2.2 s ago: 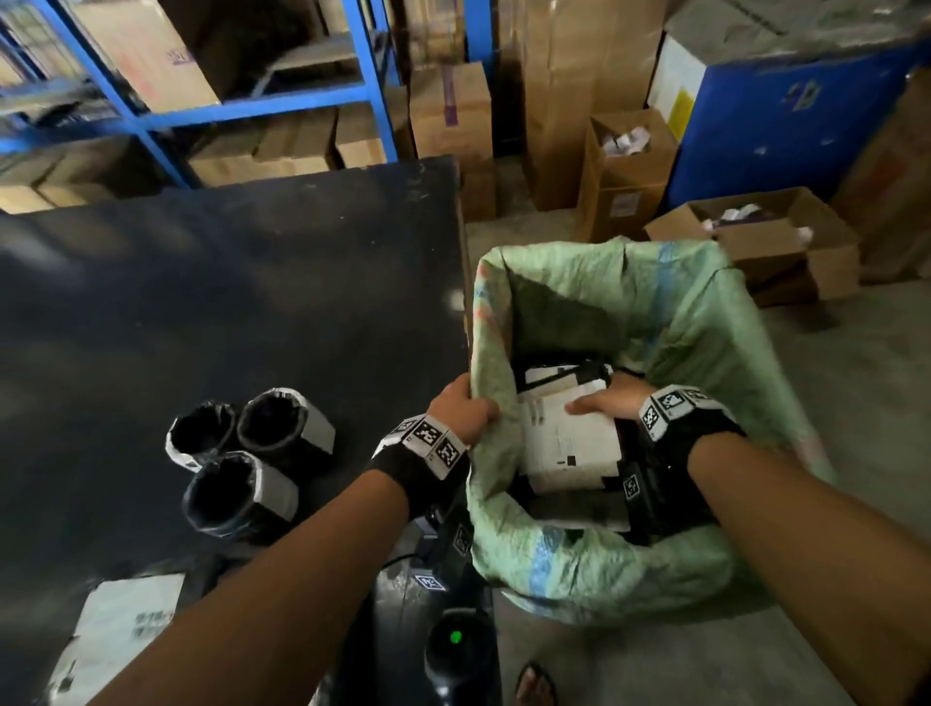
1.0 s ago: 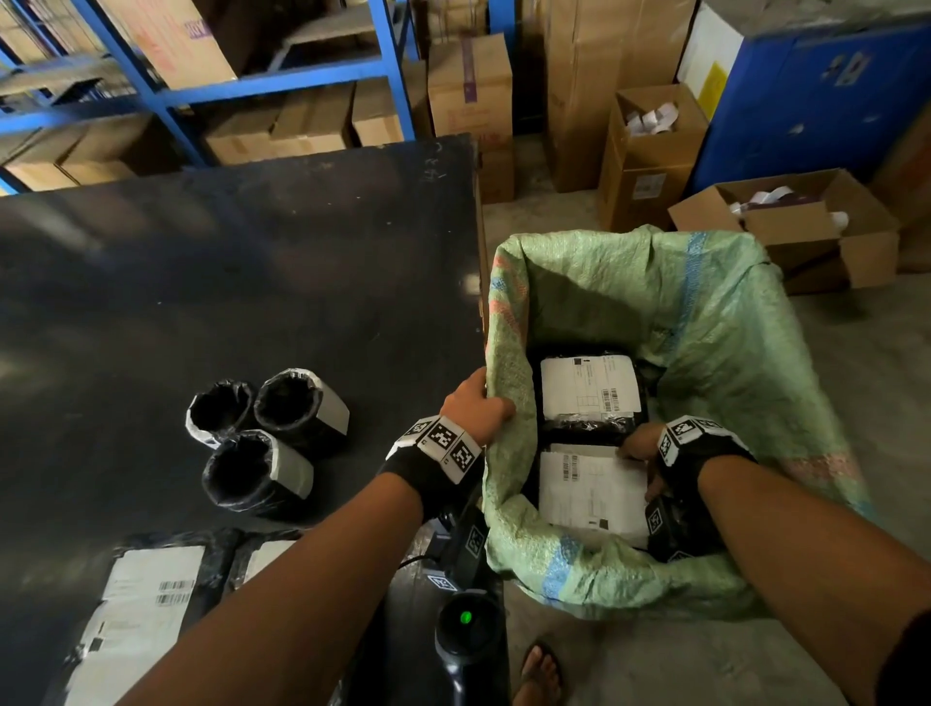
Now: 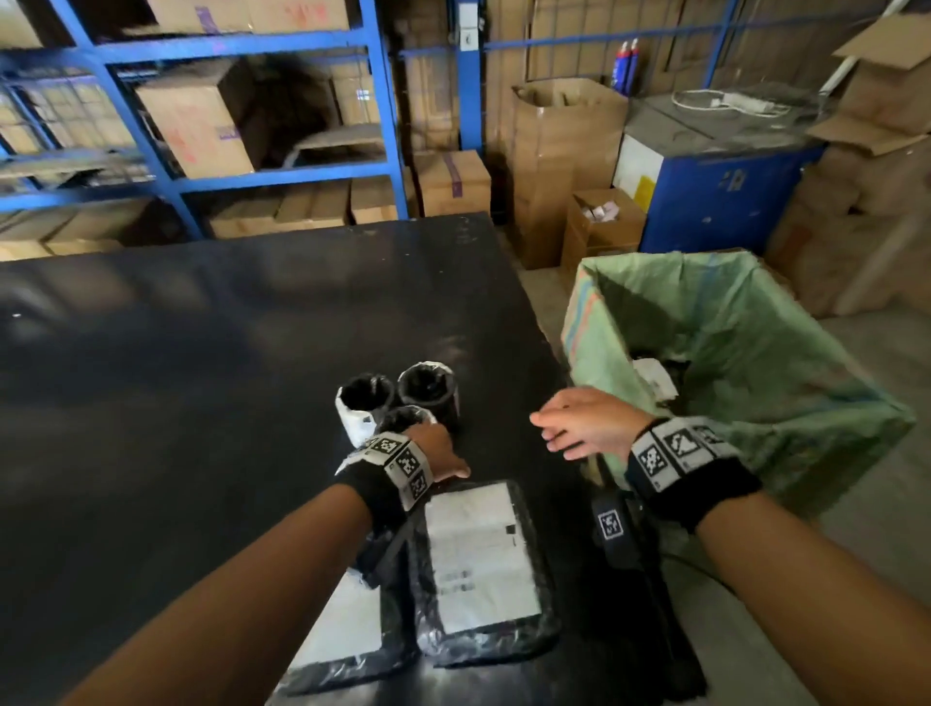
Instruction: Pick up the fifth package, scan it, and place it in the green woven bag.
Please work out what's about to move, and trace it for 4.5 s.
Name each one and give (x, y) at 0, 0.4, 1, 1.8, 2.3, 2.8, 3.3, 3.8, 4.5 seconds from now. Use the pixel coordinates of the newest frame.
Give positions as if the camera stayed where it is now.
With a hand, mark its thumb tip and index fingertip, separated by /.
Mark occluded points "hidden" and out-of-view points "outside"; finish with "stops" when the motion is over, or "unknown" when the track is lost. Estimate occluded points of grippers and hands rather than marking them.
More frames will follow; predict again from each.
flat black package with white label: (480, 565) (478, 570) (467, 562) (492, 485) (481, 495) (478, 415) (464, 348) (465, 349) (457, 362)
black handheld barcode scanner: (626, 539) (626, 539) (626, 539) (626, 539) (626, 549) (608, 342) (574, 317) (573, 337) (585, 374)
left hand: (469, 469)/(444, 477) (441, 529)/(419, 512) (449, 522)/(420, 511) (481, 428)/(479, 421) (488, 436)/(459, 415) (466, 362)/(433, 354) (446, 289)/(405, 290) (452, 286)/(407, 292) (438, 302)/(402, 310)
right hand: (528, 419)/(539, 425) (497, 544)/(534, 550) (463, 544)/(487, 542) (644, 491)/(671, 519) (612, 571)/(621, 581) (578, 340)/(596, 376) (550, 333)/(571, 366) (546, 356)/(568, 389) (563, 397)/(580, 430)

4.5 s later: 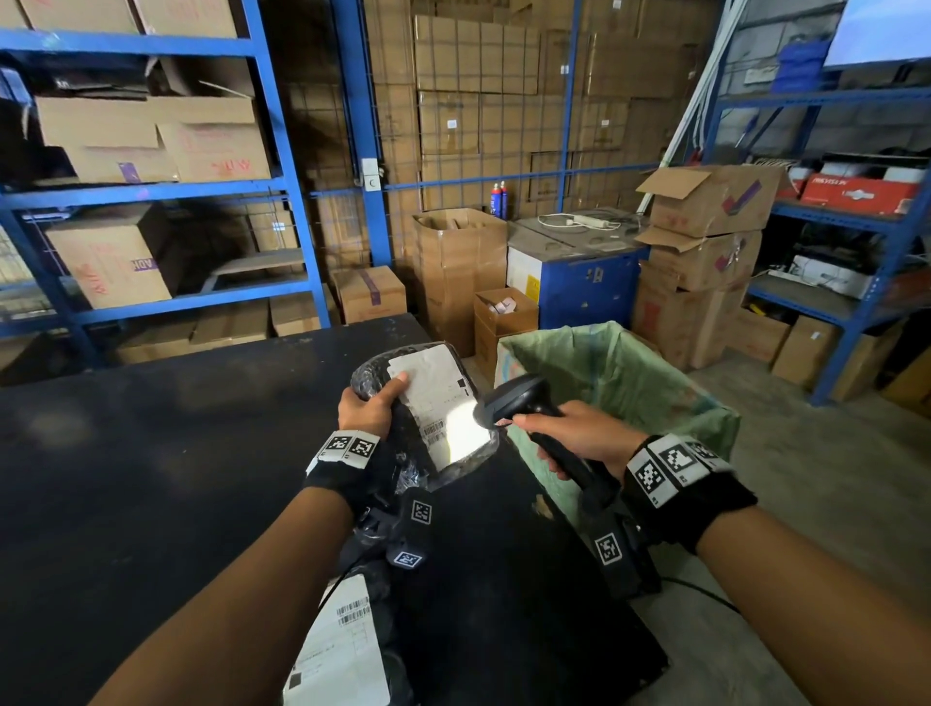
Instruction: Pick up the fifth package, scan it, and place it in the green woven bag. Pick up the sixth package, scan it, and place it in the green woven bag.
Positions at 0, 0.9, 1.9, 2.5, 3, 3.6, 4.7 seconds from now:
flat black package with white label: (432, 410) (426, 486) (618, 317) (554, 415) (561, 416) (574, 409) (574, 409)
flat black package with white label: (342, 645) (342, 645) (342, 645) (342, 645) (342, 645) (342, 645) (360, 613)
black handheld barcode scanner: (524, 406) (570, 573) (562, 556) stops
left hand: (410, 370)/(375, 385) (405, 446)/(385, 453) (560, 374)/(513, 397) (536, 398)/(516, 391) (532, 406)/(514, 390) (483, 436)/(469, 454) (322, 564)/(321, 601)
right hand: (513, 419)/(529, 441) (559, 587)/(570, 593) (636, 301)/(635, 301) (553, 393)/(562, 405) (564, 396)/(574, 399) (498, 384)/(499, 370) (378, 600)/(389, 572)

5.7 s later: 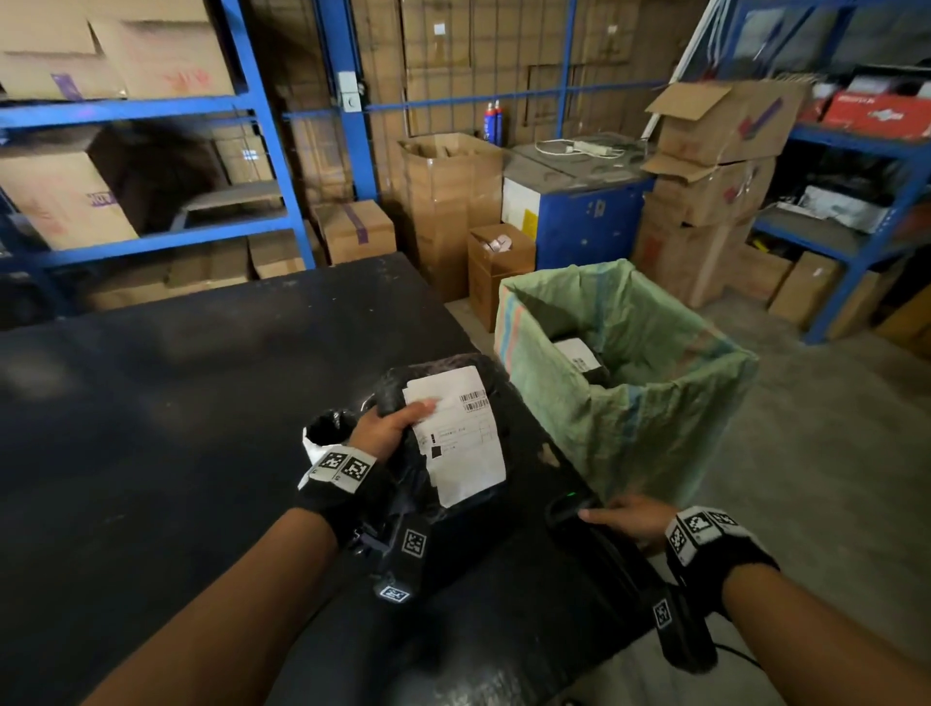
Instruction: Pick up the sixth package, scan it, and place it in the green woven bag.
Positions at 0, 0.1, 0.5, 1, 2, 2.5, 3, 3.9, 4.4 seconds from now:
flat black package with white label: (449, 434) (441, 434) (427, 406) (444, 383) (441, 394) (436, 403) (398, 451) (572, 282) (628, 279)
black handheld barcode scanner: (575, 517) (577, 519) (575, 400) (555, 323) (535, 335) (554, 374) (570, 506) (565, 500) (565, 500)
left hand: (435, 407)/(433, 405) (429, 407)/(426, 404) (421, 381)/(403, 380) (434, 357)/(414, 359) (438, 365)/(419, 368) (430, 381)/(418, 378) (390, 427)/(383, 421) (554, 278)/(538, 287) (577, 337)/(542, 347)
right hand: (575, 515)/(591, 526) (569, 537)/(579, 532) (560, 418)/(572, 432) (544, 341)/(557, 354) (527, 357)/(532, 369) (545, 397)/(554, 408) (570, 535)/(580, 532) (607, 299)/(588, 303) (624, 268)/(627, 262)

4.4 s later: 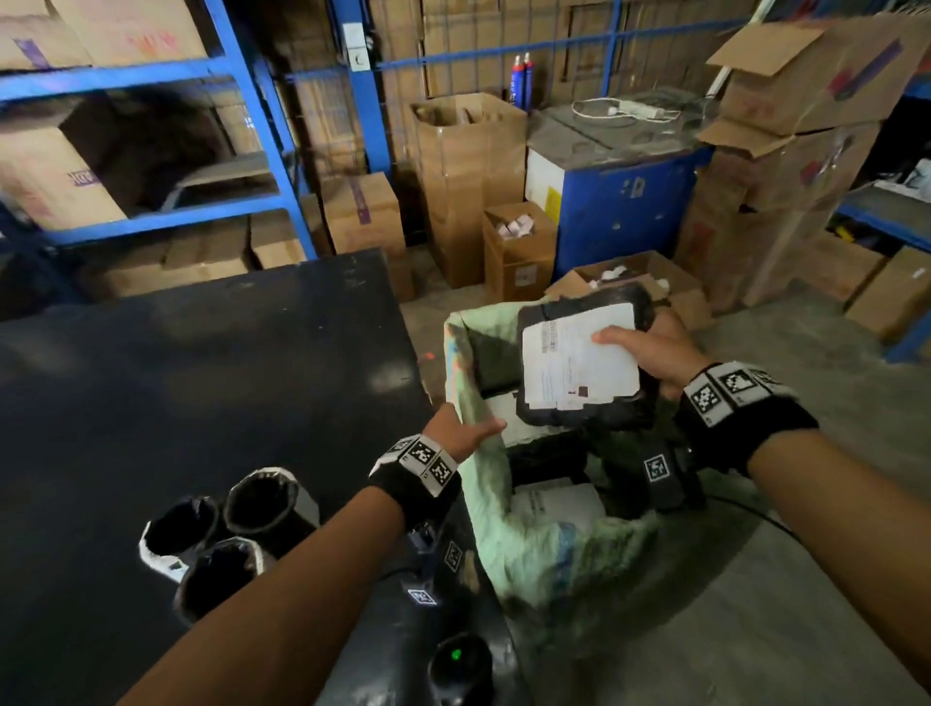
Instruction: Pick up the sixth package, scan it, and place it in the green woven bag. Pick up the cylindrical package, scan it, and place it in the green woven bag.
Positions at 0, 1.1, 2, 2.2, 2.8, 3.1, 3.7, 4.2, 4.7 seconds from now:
flat black package with white label: (585, 358) (563, 502) (550, 502) (550, 502) hidden hidden hidden hidden hidden
black cylindrical package with white label: (223, 578) (223, 578) (223, 578) (227, 597) (184, 682) (208, 658) (213, 638) (229, 564) (196, 456)
black handheld barcode scanner: (460, 667) (460, 667) (460, 667) hidden hidden hidden (465, 678) (387, 570) (190, 476)
left hand: (516, 423)/(482, 418) (490, 451)/(464, 415) (210, 675)/outside outside/(91, 701) outside/(149, 649) outside/(207, 605) (188, 677)/(215, 587) (211, 606)/(202, 540) (212, 501)/(155, 438)
right hand: (590, 332)/(602, 317) (551, 463)/(574, 452) (245, 535)/(269, 501) (221, 580)/(277, 530) (250, 652)/(227, 623) (283, 624)/(251, 623) outside/(476, 676) (352, 587)/(372, 610) (169, 542)/(174, 547)

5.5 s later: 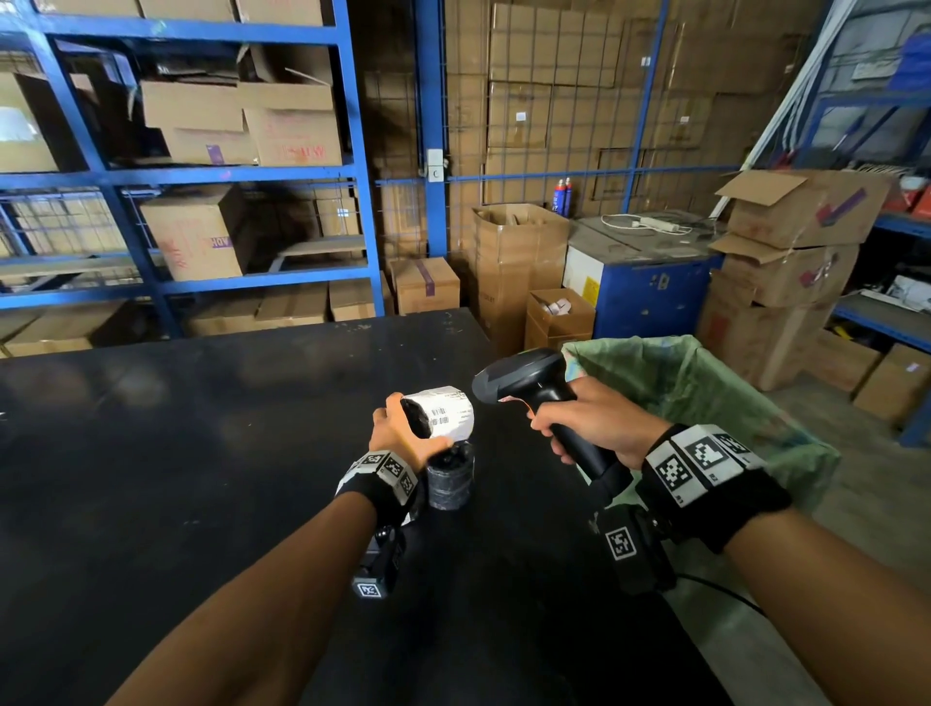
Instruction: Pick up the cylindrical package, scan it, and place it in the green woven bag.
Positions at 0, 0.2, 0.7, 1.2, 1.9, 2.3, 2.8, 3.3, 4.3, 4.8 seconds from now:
black cylindrical package with white label: (436, 416) (427, 417) (421, 419) (425, 420) (419, 422) (448, 466) (485, 544) (622, 387) (639, 394) (641, 400)
black handheld barcode scanner: (531, 384) (535, 384) (532, 387) (530, 392) (524, 410) (601, 520) (607, 568) (598, 568) stops
left hand: (449, 440)/(401, 397) (441, 440)/(392, 397) (431, 444)/(383, 400) (435, 445)/(386, 398) (430, 450)/(388, 407) (455, 481)/(421, 449) (481, 540)/(482, 524) (614, 381)/(604, 395) (616, 417)/(592, 401) (587, 420)/(565, 417)
right hand: (532, 421)/(536, 426) (536, 422)/(542, 426) (533, 426)/(531, 426) (531, 430)/(529, 429) (528, 447)/(525, 446) (598, 554)/(607, 557) (599, 592)/(621, 584) (631, 396)/(641, 364) (632, 409)/(649, 381) (620, 361)/(633, 332)

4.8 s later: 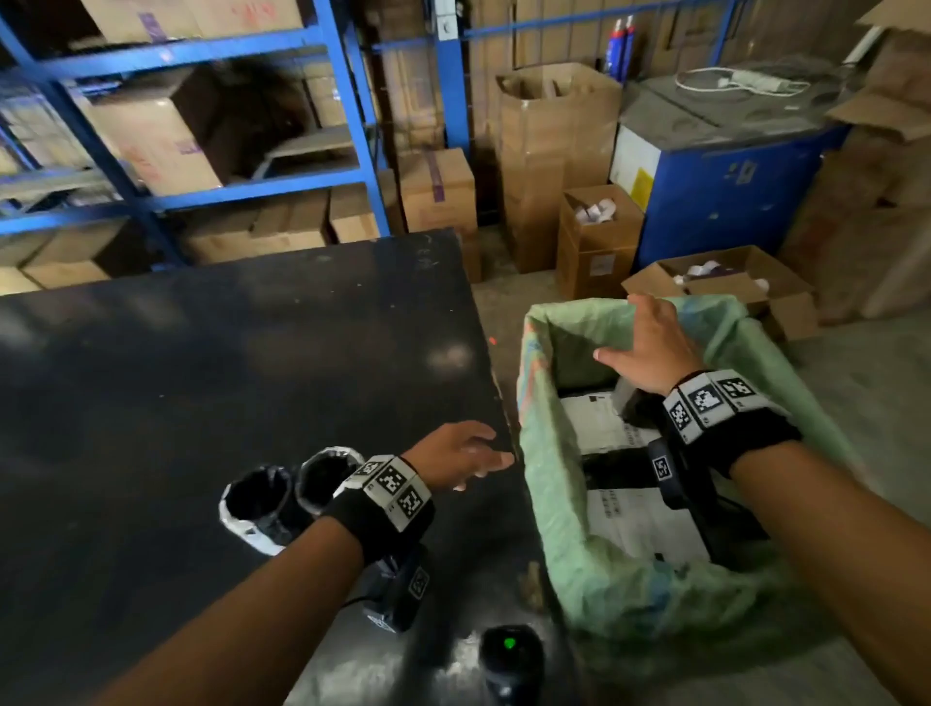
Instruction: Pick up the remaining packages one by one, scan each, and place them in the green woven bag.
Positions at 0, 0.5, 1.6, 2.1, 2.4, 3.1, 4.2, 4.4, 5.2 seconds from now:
black cylindrical package with white label: (329, 479) (340, 491) (338, 520) (311, 528) (314, 527) (305, 463) (314, 489) (316, 543) (411, 554)
black handheld barcode scanner: (511, 658) hidden hidden (518, 665) (494, 645) (222, 483) (302, 534) (453, 594) (428, 705)
left hand: (512, 459)/(497, 436) (261, 624)/(263, 576) (228, 561)/(294, 519) (265, 614)/(248, 507) (265, 614)/(248, 496) (265, 544)/(240, 440) (272, 561)/(259, 457) (263, 603)/(277, 508) (350, 570)/(364, 525)
right hand: (594, 353)/(627, 301) (324, 516)/(334, 468) (351, 575)/(355, 549) outside/(525, 693) (484, 700)/outside (216, 561)/(221, 564) (320, 597)/(309, 621) (446, 646)/(445, 670) (427, 627)/(495, 548)

